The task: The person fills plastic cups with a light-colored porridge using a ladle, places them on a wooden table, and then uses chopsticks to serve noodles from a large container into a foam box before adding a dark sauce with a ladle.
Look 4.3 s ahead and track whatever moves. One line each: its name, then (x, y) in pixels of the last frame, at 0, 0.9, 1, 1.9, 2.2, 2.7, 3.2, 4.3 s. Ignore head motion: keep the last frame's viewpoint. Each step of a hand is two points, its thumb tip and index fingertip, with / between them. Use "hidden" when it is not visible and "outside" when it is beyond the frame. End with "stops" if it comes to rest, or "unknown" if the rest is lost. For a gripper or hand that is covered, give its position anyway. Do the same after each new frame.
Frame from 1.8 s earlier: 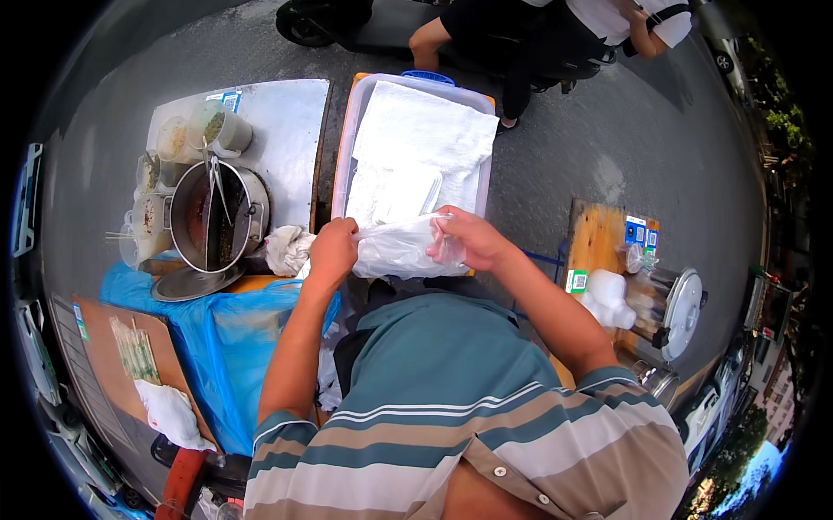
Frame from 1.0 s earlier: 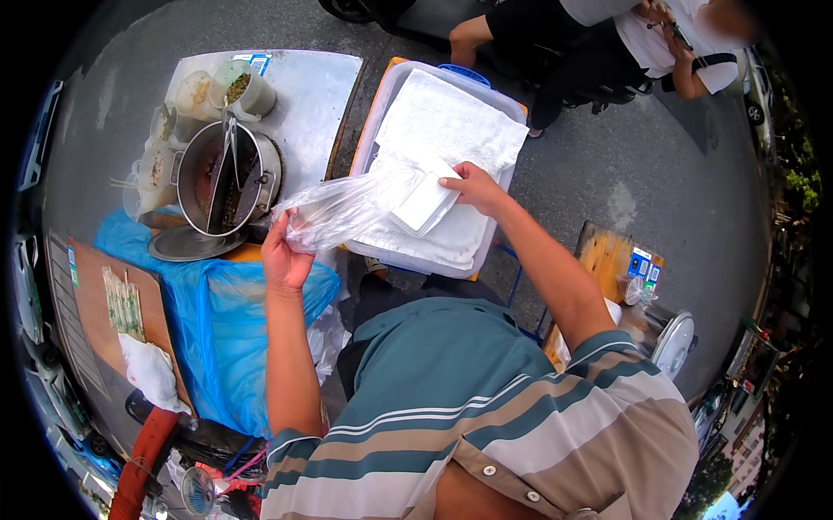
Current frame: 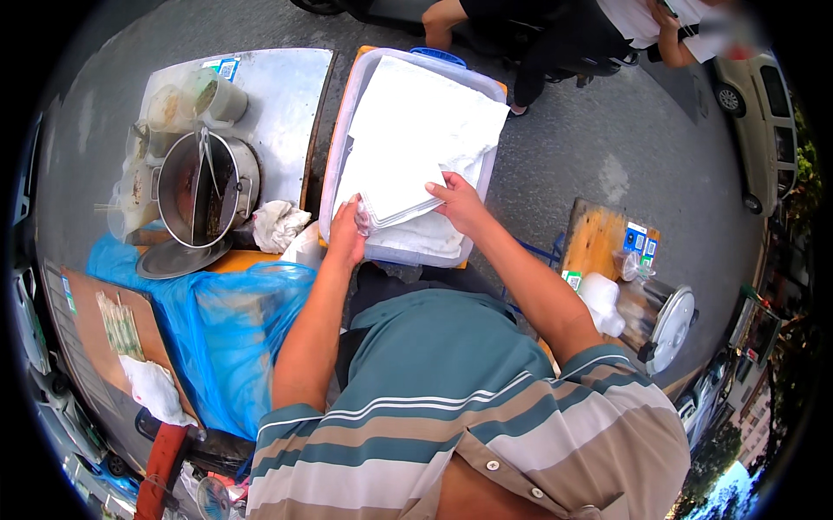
clear plastic bag: (391, 214) (415, 208) (418, 206) (400, 202) (408, 192) (405, 197) (432, 208) (352, 202)
wrapped pair of chopsticks: hidden hidden hidden hidden hidden (124, 315) (428, 195) (381, 200)
left hand: (350, 199)/(361, 193) (376, 217)/(370, 197) (385, 204)/(383, 185) (333, 221)/(322, 201) (148, 318)/(142, 312) (141, 327)/(141, 324) (424, 191)/(423, 184) (303, 210)/(296, 202)
right hand: (428, 184)/(431, 177) (461, 174)/(458, 176) (456, 168)/(452, 171) (464, 166)/(464, 171) (458, 165)/(460, 167) (455, 169)/(455, 171) (459, 169)/(452, 169) (640, 264)/(635, 265)

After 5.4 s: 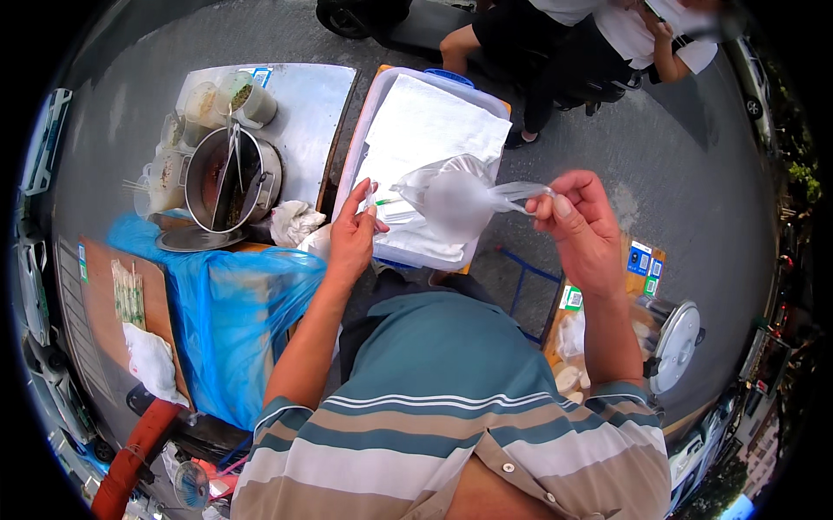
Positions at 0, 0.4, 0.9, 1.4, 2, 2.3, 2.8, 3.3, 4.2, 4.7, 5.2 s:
clear plastic bag: (397, 218) (376, 215) (398, 227) (430, 193) (426, 190) (418, 194) (420, 203) (419, 201) (441, 118) stops
white foam takeaway box: (404, 211) (404, 211) (404, 211) (404, 211) (404, 211) (404, 211) (404, 211) (404, 211) (437, 131) (438, 120) (440, 129)
bagged cup of dark food: (456, 198) (374, 222) (398, 197) (419, 187) (417, 196) (417, 196) (417, 196) (417, 196) (441, 109) (444, 105) (448, 110)
left hand: (374, 211)/(366, 181) (353, 225)/(352, 192) (365, 223)/(362, 191) (394, 182)/(403, 173) (413, 185)/(418, 167) (397, 195)/(399, 163) (419, 172)/(430, 167) (426, 165)/(433, 163) (354, 293)/(355, 284) (349, 335)/(350, 331) (320, 316)/(321, 312)
right hand: (562, 200)/(555, 185) (398, 211)/(393, 207) (423, 167)/(419, 163) (402, 211)/(402, 201) (421, 200)/(435, 190) (432, 195)/(440, 181) (430, 185)/(436, 182) (424, 186)/(429, 190) (457, 93)/(457, 95) (463, 85)/(476, 79) (395, 290)/(398, 280)

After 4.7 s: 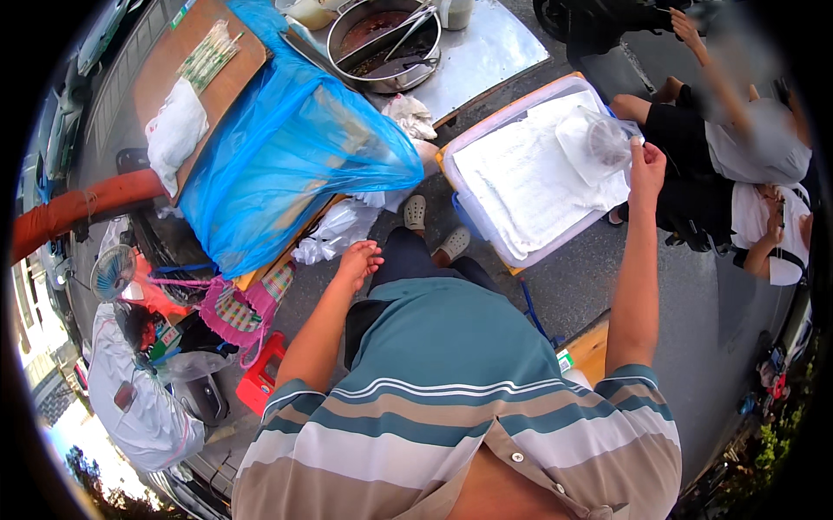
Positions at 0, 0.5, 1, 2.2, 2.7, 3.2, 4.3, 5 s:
small clear plastic bag: hidden (342, 214) (454, 296) (517, 442) (524, 438) (549, 446) hidden (622, 453)
pressure cooker lid: (605, 462) (605, 462) (605, 462) (605, 462) (605, 462) (605, 462) (600, 464) (607, 486)
left hand: (372, 247)/(375, 244) (350, 213)/(352, 211) (446, 314)/(456, 301) (525, 435)/(534, 436) (524, 447)/(525, 441) (565, 444)/(563, 442) (592, 437)/(604, 452) (623, 461)/(626, 481)
right hand: (634, 139)/(642, 144) (465, 238)/(473, 232) (451, 310)/(479, 301) (503, 451)/(503, 447) (533, 443)/(528, 433) (537, 441)/(536, 442) (570, 469)/(568, 464) (592, 502)/(594, 495)

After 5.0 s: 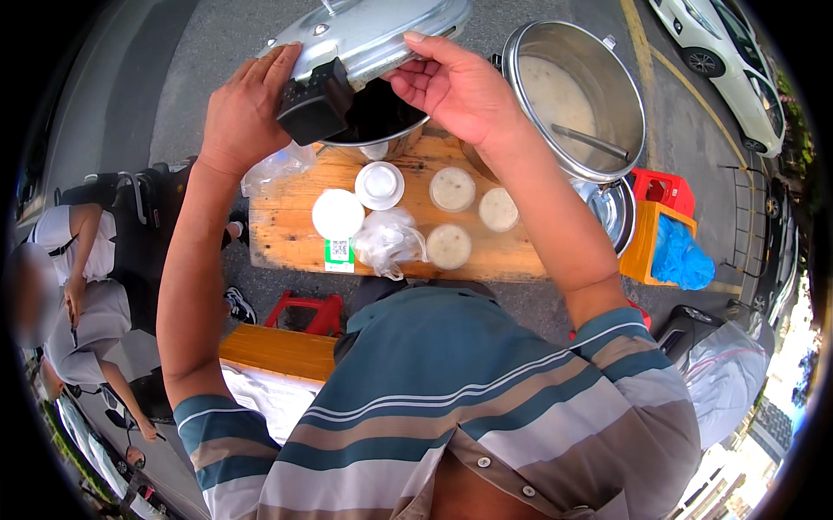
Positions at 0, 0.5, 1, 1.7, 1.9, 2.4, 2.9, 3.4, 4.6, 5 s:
small clear plastic bag: (276, 166) (265, 154) (267, 152) (263, 152) (272, 151) (265, 155) (228, 157) (309, 198) (302, 396) (292, 394)
pressure cooker lid: (364, 32) (359, 20) (338, 26) (344, 20) (343, 26) (338, 28) (349, 17) (355, 65) (344, 70) (344, 70)
leaf-wrapped rice dumpling: hidden hidden hidden hidden hidden hidden (326, 144) (346, 323) (330, 348) (304, 400)
left hand: (292, 103)/(299, 43) (285, 88)/(288, 28) (271, 91)/(283, 30) (280, 90)/(282, 30) (279, 96)/(288, 33) (274, 86)/(291, 29) (252, 83)/(269, 24) (305, 149)/(319, 96) (288, 410)/(296, 410) (299, 412)/(301, 401)
right hand: (415, 39)/(401, 44) (359, 96)/(358, 90) (362, 99)/(362, 96) (341, 137)/(340, 132) (347, 140)/(346, 135) (358, 88)/(361, 86) (320, 112)/(315, 118) (330, 319)/(332, 304) (314, 341)/(317, 341) (292, 395)/(298, 397)

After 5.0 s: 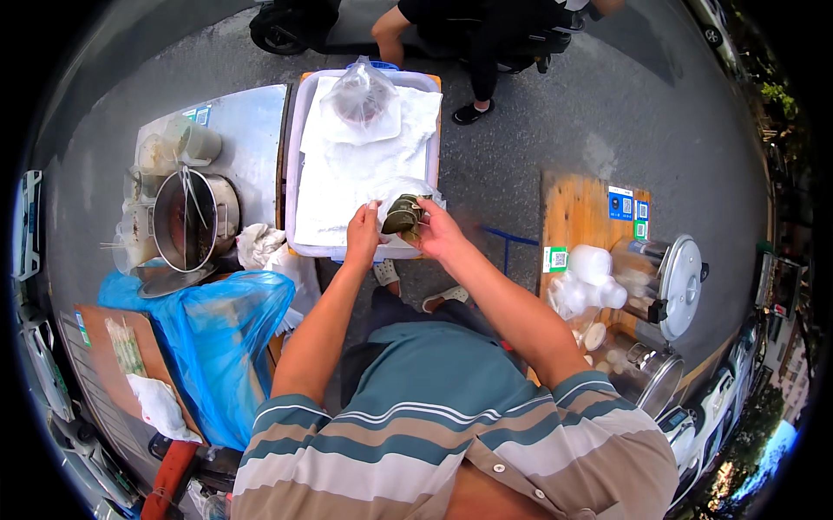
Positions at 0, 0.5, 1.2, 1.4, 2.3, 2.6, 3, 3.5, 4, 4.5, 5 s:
clear plastic bag: (361, 101) (361, 101) (361, 101) (361, 101) (361, 101) (361, 101) (361, 101) (359, 112) (348, 94) (366, 18) (379, 23)
white foam takeaway box: (363, 122) (363, 122) (363, 122) (363, 122) (363, 122) (363, 122) (363, 122) (363, 122) (355, 112) (368, 34) (385, 38)
bagged cup of dark food: (359, 100) (359, 100) (359, 100) (359, 100) (359, 100) (359, 100) (359, 100) (359, 100) (345, 86) (364, 10) (376, 15)
small clear plastic bag: (406, 198) (374, 217) (381, 210) (382, 211) (397, 206) (368, 173) (296, 152) (306, 119) (316, 89) (345, 10) (358, 7)
leaf-wrapped rice dumpling: (402, 216) (374, 206) (379, 207) (380, 205) (396, 209) (367, 173) (295, 157) hidden hidden hidden hidden
left hand: (377, 204)/(385, 205) (353, 226)/(354, 231) (348, 227)/(347, 225) (350, 224)/(348, 223) (381, 170)/(374, 162) (339, 158)/(338, 149) (319, 97)/(316, 103) (365, 86)/(361, 73) (338, 45)/(341, 36) outside outside
right hand: (415, 200)/(404, 205) (401, 195)/(402, 189) (412, 168)/(422, 159) (405, 198)/(414, 188) (403, 189)/(401, 185) (415, 190)/(414, 184) (386, 120)/(391, 112) (356, 110)/(362, 95) (392, 192)/(394, 183) (394, 216)/(395, 210) (396, 216)/(398, 212)

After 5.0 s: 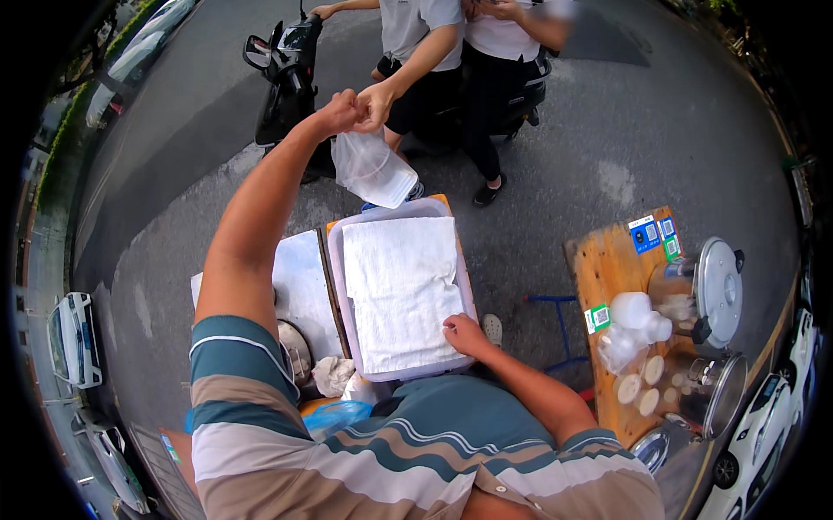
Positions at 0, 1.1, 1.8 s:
clear plastic bag: (372, 166) (388, 102) (388, 102)
white foam takeaway box: (383, 181) (392, 107) (392, 107)
bagged cup of dark food: (367, 159) (367, 111) hidden
left hand: (360, 113)/(354, 111) (390, 306)/(391, 299) (392, 322)/(393, 302)
right hand: (445, 331)/(446, 326) (409, 312)/(404, 315) (424, 362)/(422, 336)

